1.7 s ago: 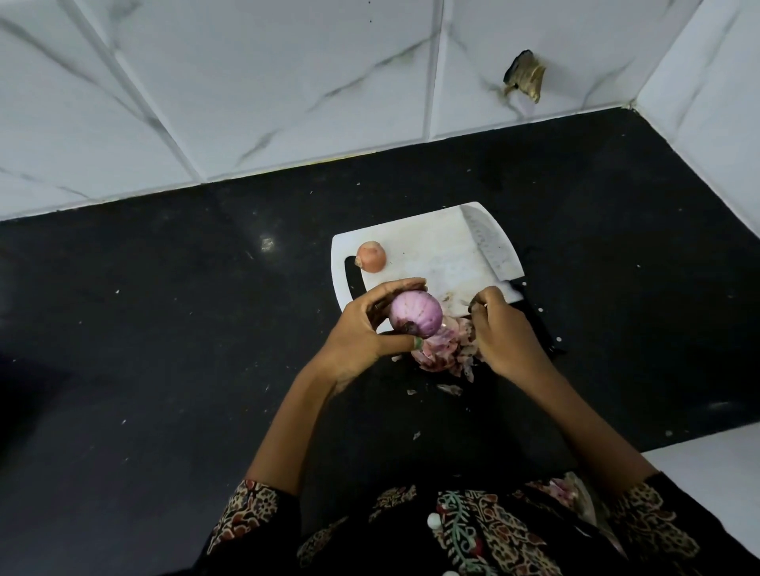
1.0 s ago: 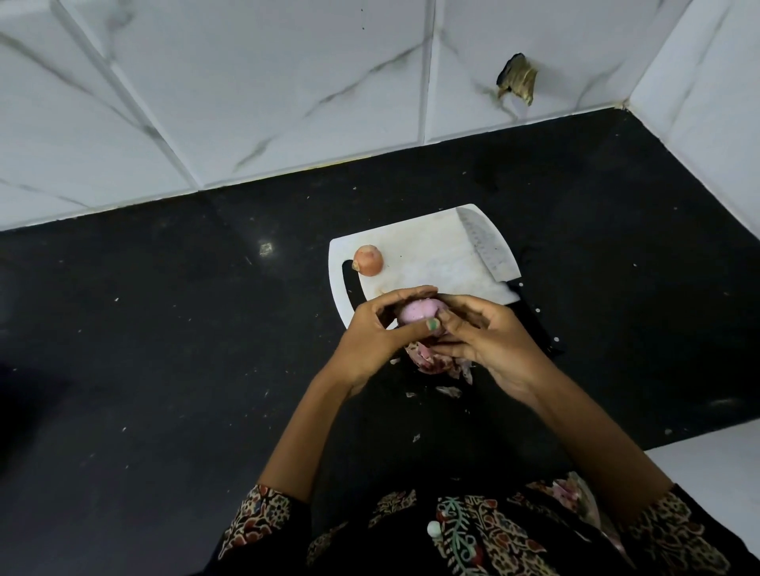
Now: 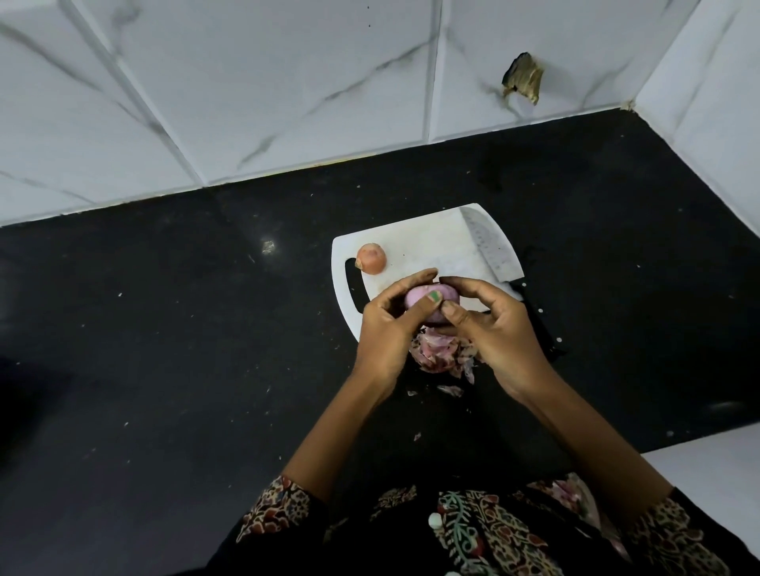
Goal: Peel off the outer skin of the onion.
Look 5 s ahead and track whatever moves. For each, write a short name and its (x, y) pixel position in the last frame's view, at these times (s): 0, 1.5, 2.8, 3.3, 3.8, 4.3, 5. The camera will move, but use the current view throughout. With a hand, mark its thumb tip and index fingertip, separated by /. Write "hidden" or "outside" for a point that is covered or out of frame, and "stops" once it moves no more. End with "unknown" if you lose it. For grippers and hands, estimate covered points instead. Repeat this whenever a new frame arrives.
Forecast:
large purple onion: (431, 303) (415, 312) (439, 303) (434, 302) (443, 299) (452, 294) (441, 310)
left hand: (438, 294)/(436, 273) (408, 271)/(410, 272) (419, 263)/(451, 280) (416, 267)/(434, 272) (442, 279)/(451, 271) (430, 280)/(445, 269) (410, 284)/(437, 284)
right hand: (440, 305)/(440, 279) (424, 315)/(428, 290) (444, 303)/(448, 287) (453, 301)/(448, 290) (465, 296)/(451, 287) (473, 288)/(456, 285) (463, 286)/(433, 296)

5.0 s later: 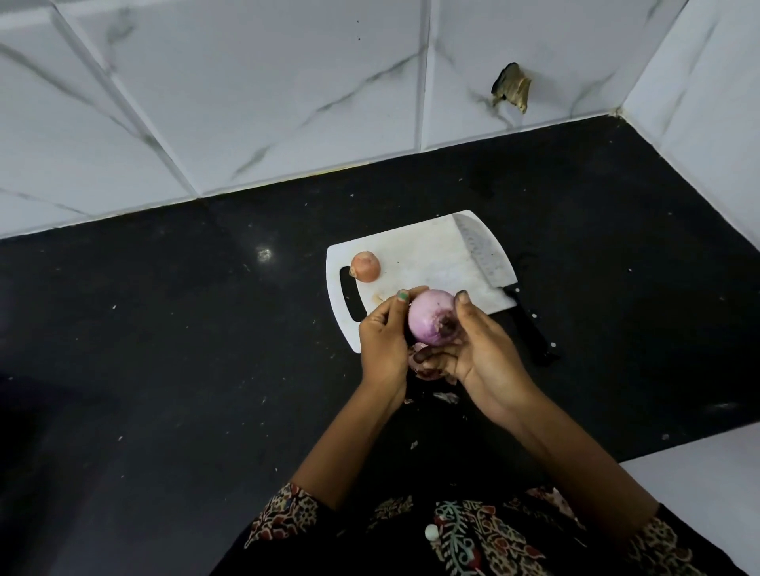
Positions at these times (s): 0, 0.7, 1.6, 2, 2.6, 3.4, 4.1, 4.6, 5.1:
large purple onion: (435, 317) (437, 323) (443, 318) (442, 318) (430, 315) (430, 315) (431, 318) (448, 315) (452, 313)
left hand: (403, 292)/(430, 292) (412, 286)/(439, 292) (449, 336)/(445, 285) (446, 343)/(442, 284) (438, 336)/(429, 283) (423, 324)/(431, 282) (432, 324)/(439, 288) (428, 329)/(434, 297) (430, 300)/(439, 295)
right hand: (455, 293)/(426, 303) (452, 300)/(429, 306) (451, 301)/(437, 308) (444, 323)/(434, 305) (476, 302)/(487, 342) (441, 323)/(442, 295) (440, 328)/(442, 300) (446, 317)/(442, 301) (452, 311)/(439, 301)

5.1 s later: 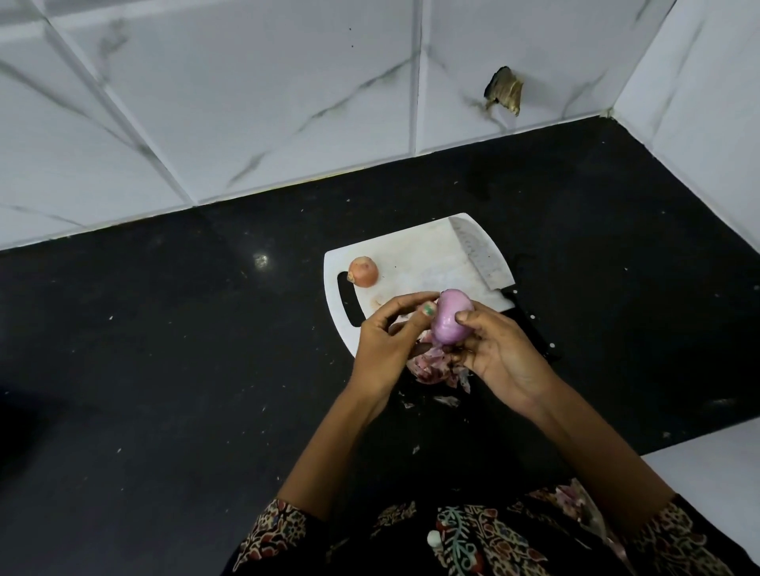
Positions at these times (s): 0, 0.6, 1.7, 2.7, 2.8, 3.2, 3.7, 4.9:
large purple onion: (451, 317) (454, 319) (473, 328) (477, 333) (478, 332) (474, 336) (477, 338) (468, 331)
left hand: (429, 304)/(438, 299) (412, 305)/(416, 309) (455, 331)/(461, 307) (460, 324)/(469, 308) (466, 331)/(474, 307) (463, 315)/(470, 314) (458, 325)/(476, 303) (460, 335)/(454, 298)
right hand: (451, 314)/(438, 305) (460, 312)/(438, 313) (486, 309)/(450, 299) (496, 309)/(447, 293) (499, 308)/(453, 290) (491, 309)/(448, 296) (493, 316)/(458, 298) (487, 313)/(453, 295)

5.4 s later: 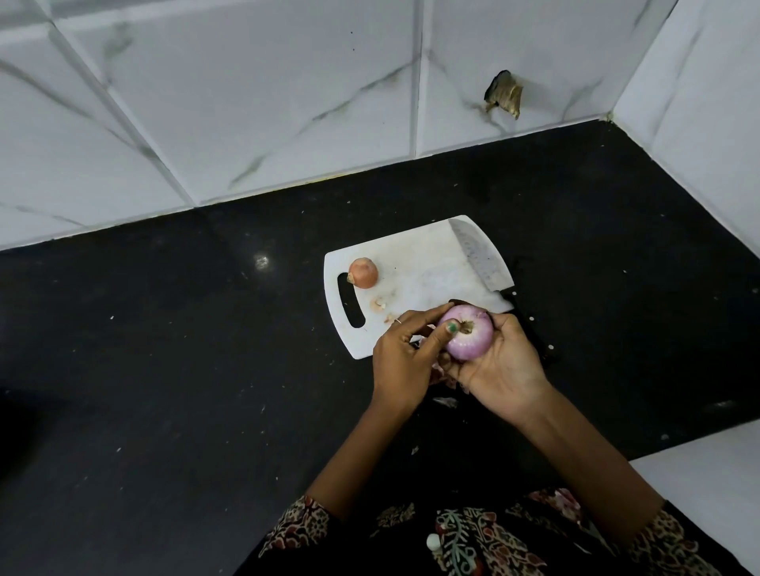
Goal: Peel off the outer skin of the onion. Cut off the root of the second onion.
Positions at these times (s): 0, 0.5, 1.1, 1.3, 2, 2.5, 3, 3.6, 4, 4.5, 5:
large purple onion: (465, 333) (469, 326) (458, 341) (467, 335) (496, 345) (516, 349) (508, 342) (437, 311) (390, 315) stops
small brown onion: (363, 273) (363, 273) (363, 273) (363, 273) (363, 273) (363, 273) (363, 273) (363, 273) (363, 273) (364, 268) (381, 265)
pile of onion peels: (441, 374) (441, 374) (441, 374) (441, 374) (441, 374) (457, 358) (457, 393) stops
left hand: (453, 322)/(455, 303) (439, 314)/(450, 303) (431, 303)/(435, 324) (423, 315)/(435, 320) (398, 313)/(397, 310) (464, 361)/(444, 307) (452, 335)/(433, 289) (384, 324)/(401, 317) (349, 318)/(358, 303) (360, 267)/(344, 257) (392, 268)/(379, 245)
right hand: (475, 309)/(448, 311) (479, 304)/(449, 305) (467, 315)/(439, 311) (477, 309)/(444, 308) (502, 317)/(486, 322) (521, 322)/(510, 329) (517, 315)/(502, 318) (425, 296)/(420, 289) (377, 330)/(380, 296) (427, 303)/(437, 283) (497, 308)/(513, 294)

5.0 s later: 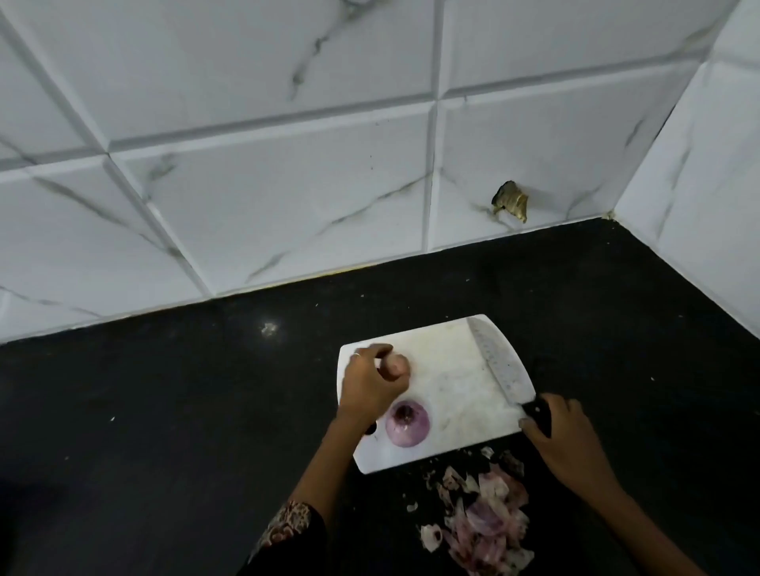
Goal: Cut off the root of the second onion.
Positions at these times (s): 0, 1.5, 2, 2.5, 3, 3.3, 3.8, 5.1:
small brown onion: (394, 367) (442, 382) (444, 381) (444, 382) (443, 382) (442, 382) (443, 383) (443, 393)
black-handled kitchen knife: (514, 384) (484, 392) (480, 395) (467, 380) (469, 384) (466, 378) (469, 389) (467, 393)
left hand: (406, 374)/(393, 347) (450, 381)/(443, 372) (452, 380)/(447, 379) (453, 382)/(450, 372) (451, 384)/(445, 368) (450, 386)/(443, 366) (450, 387)/(441, 367) (445, 413)/(443, 380)
right hand: (520, 420)/(534, 402) (496, 417)/(493, 415) (492, 419)/(487, 412) (492, 417)/(481, 395) (494, 424)/(481, 401) (489, 416)/(477, 395) (492, 428)/(480, 406) (490, 436)/(481, 417)

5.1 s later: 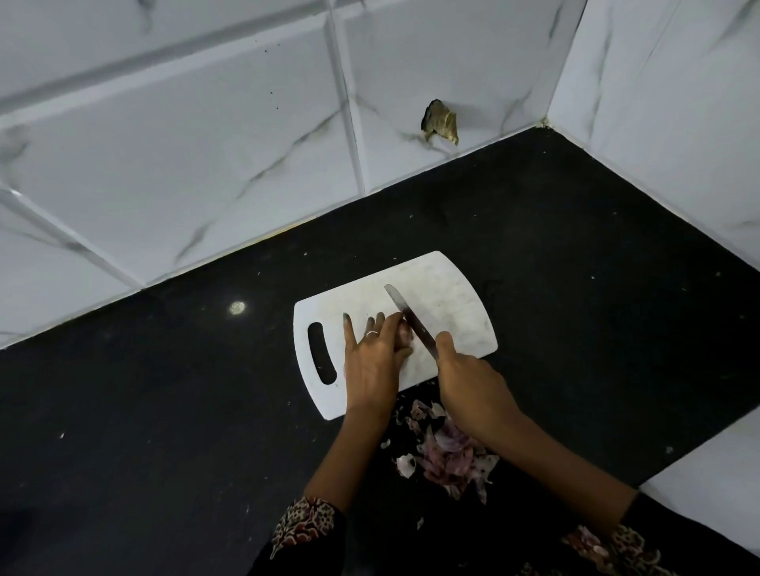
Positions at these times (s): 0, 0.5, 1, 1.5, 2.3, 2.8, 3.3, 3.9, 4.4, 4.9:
small brown onion: (401, 334) (400, 340) (400, 341) (390, 335) (366, 321) (374, 311) (370, 305) (399, 313) (396, 315) (392, 315)
black-handled kitchen knife: (419, 329) (420, 334) (413, 329) (416, 339) (457, 324) (458, 324) (451, 329) (469, 319) (431, 320) (425, 316)
left hand: (405, 352)/(397, 321) (403, 338)/(396, 340) (402, 342)/(393, 325) (397, 337)/(383, 318) (349, 322)/(370, 299) (372, 296)/(379, 300) (363, 286)/(379, 314) (395, 288)/(380, 304) (387, 298)/(393, 296) (393, 317)/(385, 295)
right hand: (447, 364)/(436, 349) (446, 370)/(435, 352) (438, 362)/(425, 344) (441, 377)/(431, 356) (472, 339)/(479, 350) (472, 342)/(479, 338) (477, 341)/(474, 343) (513, 339)/(511, 337) (445, 339)/(434, 318) (443, 341)/(431, 288)

